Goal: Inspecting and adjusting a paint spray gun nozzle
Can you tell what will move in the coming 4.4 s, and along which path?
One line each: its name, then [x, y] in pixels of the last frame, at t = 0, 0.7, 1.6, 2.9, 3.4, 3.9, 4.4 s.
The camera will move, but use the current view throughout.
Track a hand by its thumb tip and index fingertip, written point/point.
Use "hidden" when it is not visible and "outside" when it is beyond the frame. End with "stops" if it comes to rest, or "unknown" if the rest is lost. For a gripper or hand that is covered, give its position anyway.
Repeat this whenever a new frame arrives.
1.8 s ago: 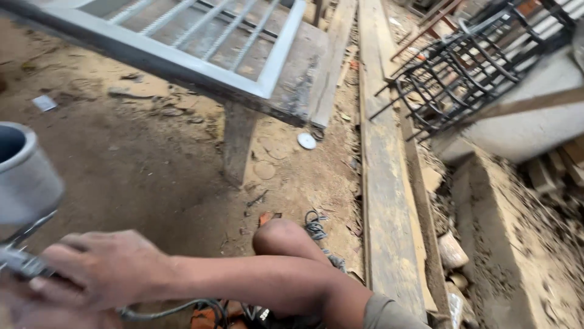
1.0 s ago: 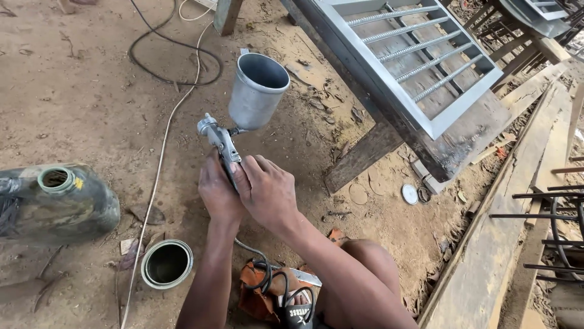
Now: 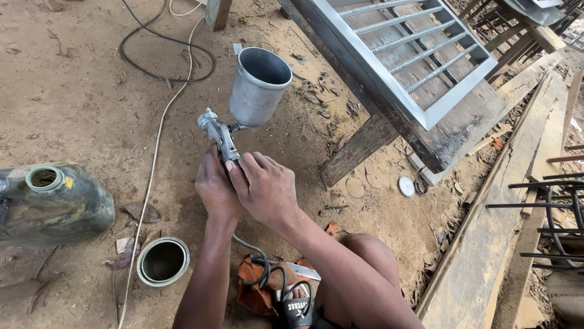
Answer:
silver paint spray gun with cup: [224, 135] [224, 136] [224, 136] [219, 137] [218, 137] [233, 139] [254, 175]
left hand: [235, 161]/[218, 144] [234, 162]/[219, 145] [236, 161]/[220, 146] [229, 160]/[215, 146] [228, 160]/[214, 145] [245, 161]/[228, 147] [262, 201]/[263, 201]
right hand: [231, 167]/[244, 170] [232, 164]/[244, 172] [230, 165]/[245, 171] [228, 170]/[236, 174] [227, 170]/[235, 173] [269, 131]/[242, 138] [328, 102]/[283, 96]

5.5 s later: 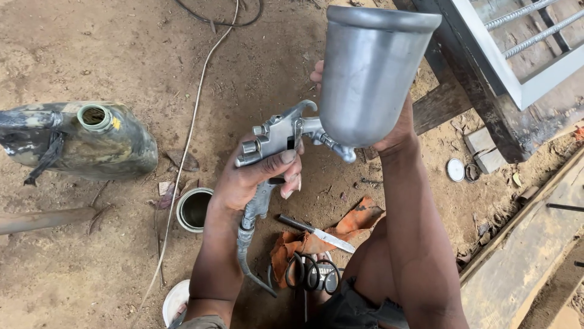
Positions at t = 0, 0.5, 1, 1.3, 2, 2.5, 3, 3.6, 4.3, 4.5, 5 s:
silver paint spray gun with cup: [292, 126] [279, 121] [288, 129] [291, 125] [290, 129] [256, 98] [266, 99] [268, 101] [273, 98] stops
left hand: [294, 156]/[297, 165] [285, 145]/[289, 154] [290, 162]/[296, 158] [294, 156]/[293, 155] [291, 154]/[292, 166] [283, 119]/[258, 103] [277, 129]/[255, 102] [275, 135]/[257, 106] [286, 131]/[263, 105] [283, 130]/[264, 104] [282, 127]/[269, 105]
right hand: [382, 84]/[367, 69] [358, 87]/[336, 70] [364, 107]/[322, 67] [365, 88]/[319, 68] [372, 90]/[321, 66] [279, 151]/[286, 140] [275, 147]/[283, 150] [276, 151]/[282, 156] [280, 145]/[291, 150] stops

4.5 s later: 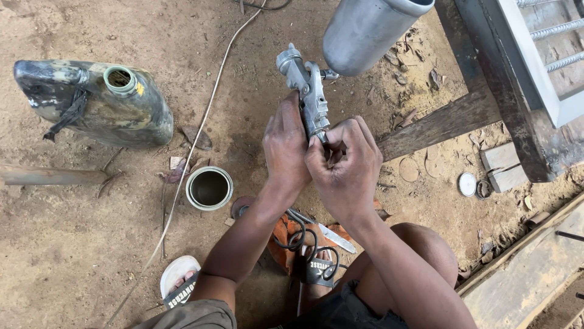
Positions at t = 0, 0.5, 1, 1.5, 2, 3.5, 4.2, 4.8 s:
left hand: [313, 123]/[300, 94] [313, 120]/[305, 96] [321, 119]/[304, 95] [322, 131]/[304, 100] [313, 120]/[301, 96] [320, 127]/[304, 103] stops
right hand: [319, 139]/[324, 144] [319, 140]/[326, 146] [314, 139]/[327, 153] [313, 145]/[330, 160] [312, 139]/[321, 158] [312, 141]/[326, 158] stops

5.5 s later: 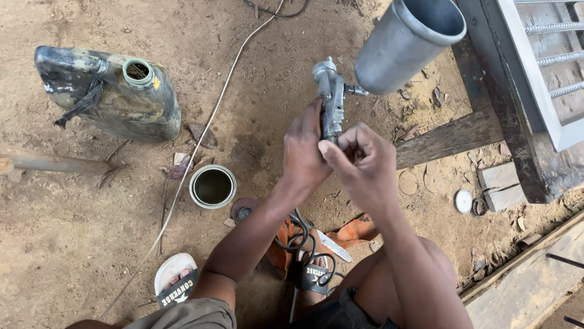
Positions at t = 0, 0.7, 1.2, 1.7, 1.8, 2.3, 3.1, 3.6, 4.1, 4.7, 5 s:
silver paint spray gun with cup: [334, 97] [350, 122] [341, 113] [312, 98] [320, 97] [356, 93] [358, 88] [358, 88] [354, 86] [334, 95] [328, 99]
left hand: [341, 129]/[324, 100] [338, 133]/[333, 160] [337, 133]/[344, 151] [314, 120]/[324, 127] [320, 123]/[329, 115] [338, 114]/[337, 107] [333, 113]/[321, 118] [329, 116]/[324, 119] [320, 110]/[320, 115] [354, 134]/[346, 154] [348, 130]/[342, 153]
right hand: [328, 144]/[338, 156] [429, 97]/[406, 78] [403, 91]/[384, 69] [326, 137]/[316, 136] [333, 127]/[315, 116] [325, 156]/[316, 144] [325, 149]/[326, 143] [321, 150]/[323, 143] [327, 150]/[326, 143] [313, 171]/[304, 143] [311, 175]/[303, 142]

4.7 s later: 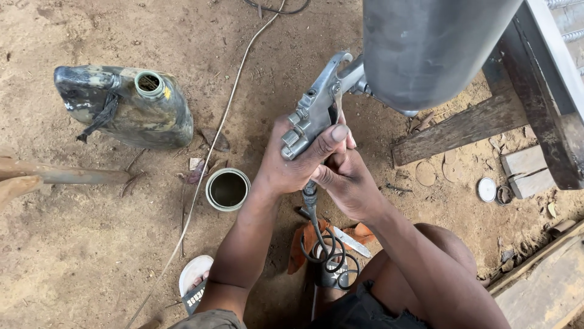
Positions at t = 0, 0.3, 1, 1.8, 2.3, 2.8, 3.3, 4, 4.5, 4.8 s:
silver paint spray gun with cup: [327, 94] [322, 98] [312, 103] [298, 129] [299, 126] [342, 134] [335, 136] [284, 95] [275, 89] [271, 87]
left hand: [346, 134]/[342, 155] [341, 130]/[338, 154] [326, 128]/[331, 156] [317, 130]/[333, 142] [306, 146]/[323, 155] [325, 155]/[345, 154] [314, 146]/[339, 157] [266, 122]/[305, 107] [255, 115]/[298, 100] [250, 114]/[296, 98]
right hand: [311, 173]/[302, 145] [310, 177]/[301, 143] [300, 171]/[292, 162] [284, 185]/[309, 185] [285, 182]/[306, 184] [474, 79]/[449, 48] [409, 95]/[390, 91] [304, 191]/[292, 183] [297, 187]/[290, 183] [293, 185]/[287, 180]

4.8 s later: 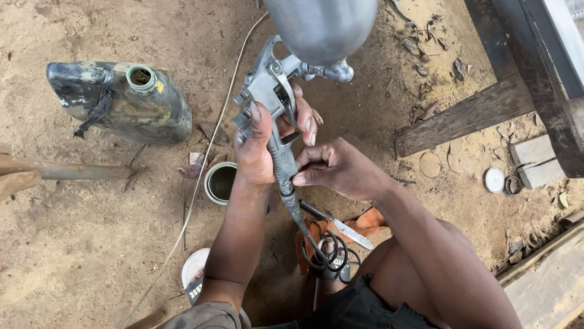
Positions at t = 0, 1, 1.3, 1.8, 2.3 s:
silver paint spray gun with cup: [272, 80] [257, 77] [259, 77] [261, 78] [308, 104]
left hand: [250, 109]/[297, 91] [234, 108]/[281, 86] [240, 109]/[283, 86] [243, 108]/[287, 93] [288, 126]/[321, 125]
right hand: [296, 180]/[291, 176] [296, 179]/[288, 176] [294, 178]/[289, 175] [292, 180]/[285, 174] [437, 69]/[411, 48]

